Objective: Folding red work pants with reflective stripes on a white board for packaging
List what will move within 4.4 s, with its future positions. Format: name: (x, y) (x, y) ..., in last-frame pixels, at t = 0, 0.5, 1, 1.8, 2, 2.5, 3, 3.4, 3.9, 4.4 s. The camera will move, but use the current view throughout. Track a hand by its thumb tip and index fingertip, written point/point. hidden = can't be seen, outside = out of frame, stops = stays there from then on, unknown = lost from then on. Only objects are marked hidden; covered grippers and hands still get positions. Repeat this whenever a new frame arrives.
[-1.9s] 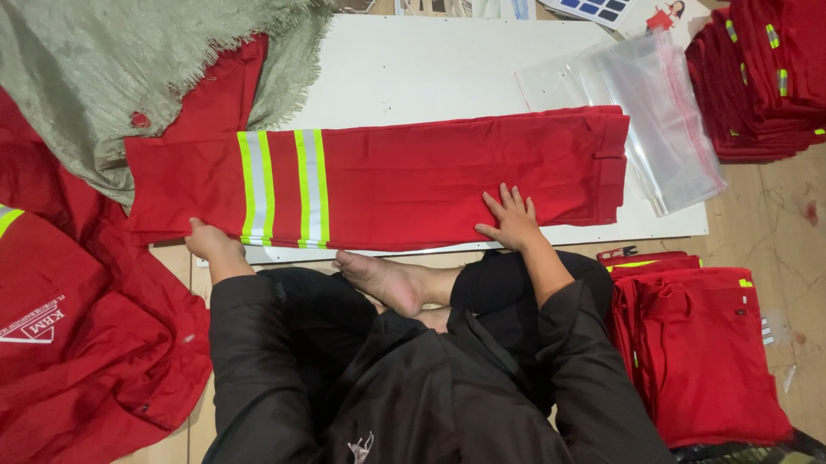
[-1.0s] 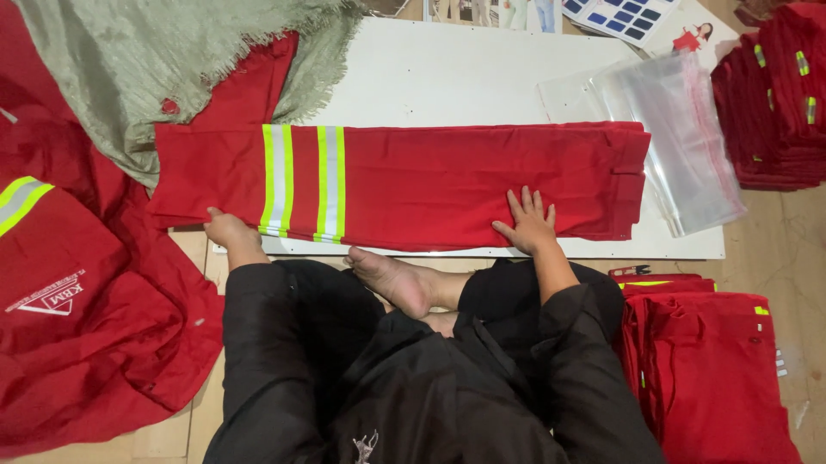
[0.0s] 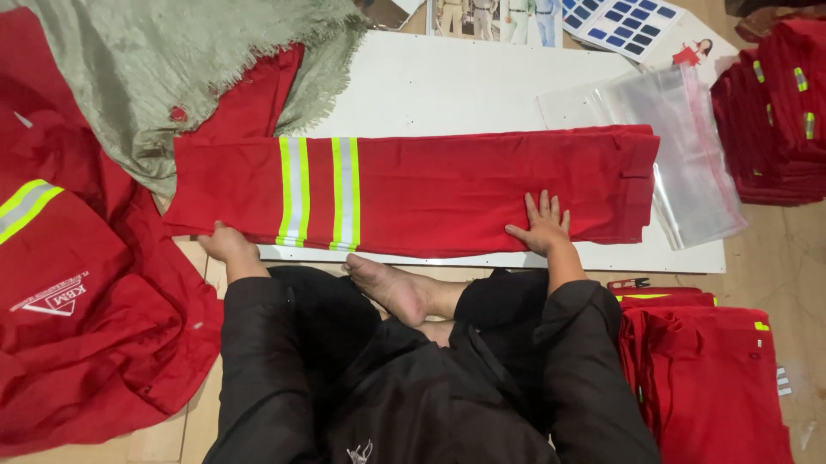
red work pants with reflective stripes: (413, 193) (413, 192) (411, 192) (385, 194) (394, 196) (452, 170) (477, 186) (478, 181) (472, 189) (480, 188)
left hand: (211, 215)/(194, 223) (194, 213)/(174, 217) (291, 210)/(276, 212) (236, 226)/(226, 229) (215, 211)/(224, 206) (418, 194)/(418, 177) (403, 219)/(384, 193) (380, 169)/(377, 160) (380, 154)/(380, 142) (386, 163)/(377, 155)
right hand: (505, 223)/(528, 193) (505, 222)/(528, 193) (472, 226)/(488, 192) (511, 189)/(538, 164) (513, 190)/(541, 166) (545, 176)/(514, 164) (525, 198)/(544, 183) (523, 191)/(538, 182) (531, 190)/(539, 188) (524, 174)/(542, 184)

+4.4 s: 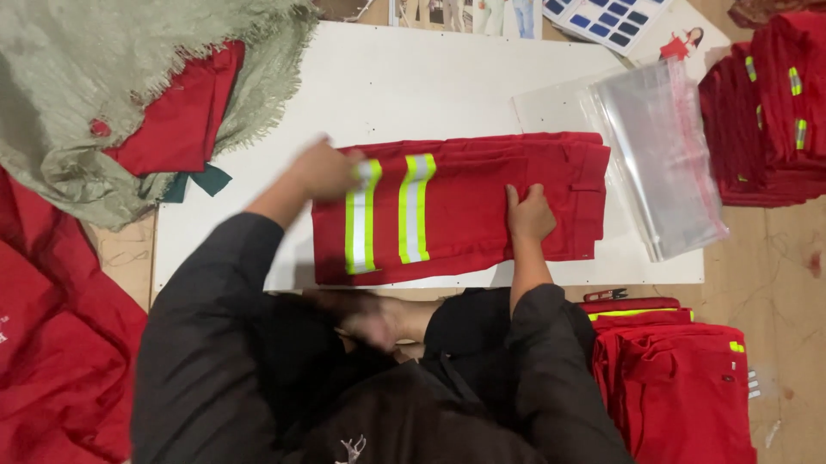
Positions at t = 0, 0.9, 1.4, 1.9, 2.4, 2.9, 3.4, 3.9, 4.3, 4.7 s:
red work pants with reflective stripes: (460, 206) (459, 208) (454, 207) (450, 207) (453, 205) (451, 208) (453, 207) (462, 193) (516, 181) (531, 185)
left hand: (356, 185)/(345, 175) (368, 217)/(350, 181) (365, 214)/(347, 180) (362, 211)/(344, 178) (364, 212)/(345, 177) (366, 211)/(341, 176) (362, 211)/(340, 176) (347, 232)/(336, 218) (502, 204)/(506, 170) (468, 202)/(453, 182)
right hand: (506, 187)/(524, 197) (383, 215)/(385, 179) (499, 171)/(513, 172) (496, 170)/(495, 176) (512, 165)/(512, 158) (442, 165)/(453, 150) (445, 164)/(464, 137) (406, 284)/(423, 224) (445, 234)/(460, 221) (491, 224)/(489, 224)

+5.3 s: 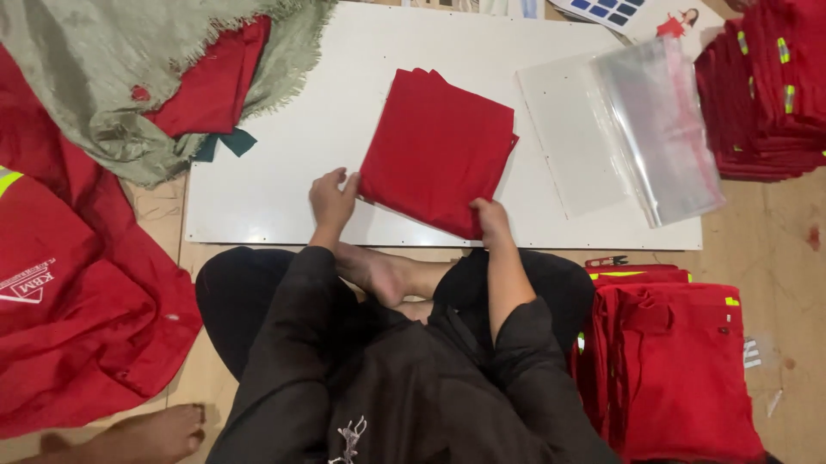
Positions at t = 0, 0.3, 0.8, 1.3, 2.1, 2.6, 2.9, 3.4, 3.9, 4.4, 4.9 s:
red work pants with reflective stripes: (438, 153) (433, 155) (432, 155) (432, 155) (470, 173) (471, 174) (475, 174) (470, 178) (466, 174) (470, 182) (475, 177)
left hand: (357, 174)/(345, 171) (372, 168)/(364, 173) (369, 161)/(358, 169) (370, 168)/(360, 175) (388, 163)/(391, 170) (423, 183)/(416, 179) (444, 211)/(427, 193) (436, 219)/(427, 220) (429, 219)/(424, 217) (418, 222)/(416, 211) (414, 204)/(411, 205)
right hand: (471, 199)/(478, 200) (471, 192)/(469, 199) (478, 199)/(491, 201) (476, 169)/(481, 167) (452, 245)/(452, 222) (450, 222)/(456, 196) (458, 145)/(454, 136) (429, 125)/(433, 114) (458, 111)/(463, 115) (416, 130)/(425, 131) (424, 108)/(445, 108)

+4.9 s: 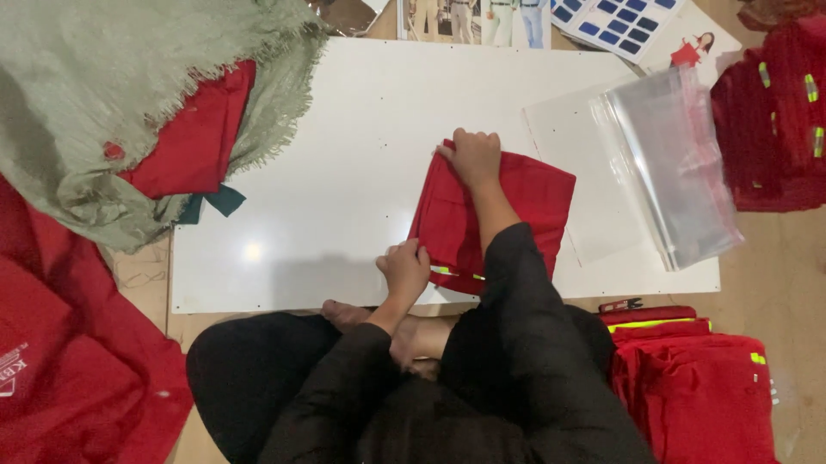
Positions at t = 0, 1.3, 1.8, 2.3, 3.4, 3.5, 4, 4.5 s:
red work pants with reflective stripes: (490, 219) (480, 213) (460, 184) (470, 196) (475, 192) (473, 194) (498, 201) (505, 208)
left hand: (426, 246)/(422, 245) (455, 194)/(447, 169) (430, 186)/(405, 166) (429, 209)/(429, 149) (434, 230)/(407, 199) (433, 238)/(399, 209) (473, 246)/(460, 238) (423, 217)/(427, 224)
right hand: (438, 145)/(459, 144) (539, 203)/(557, 184) (510, 224)/(530, 204) (421, 195)/(428, 157) (533, 234)/(538, 236) (534, 238)/(538, 242) (474, 300)/(494, 290) (508, 253)/(516, 249)

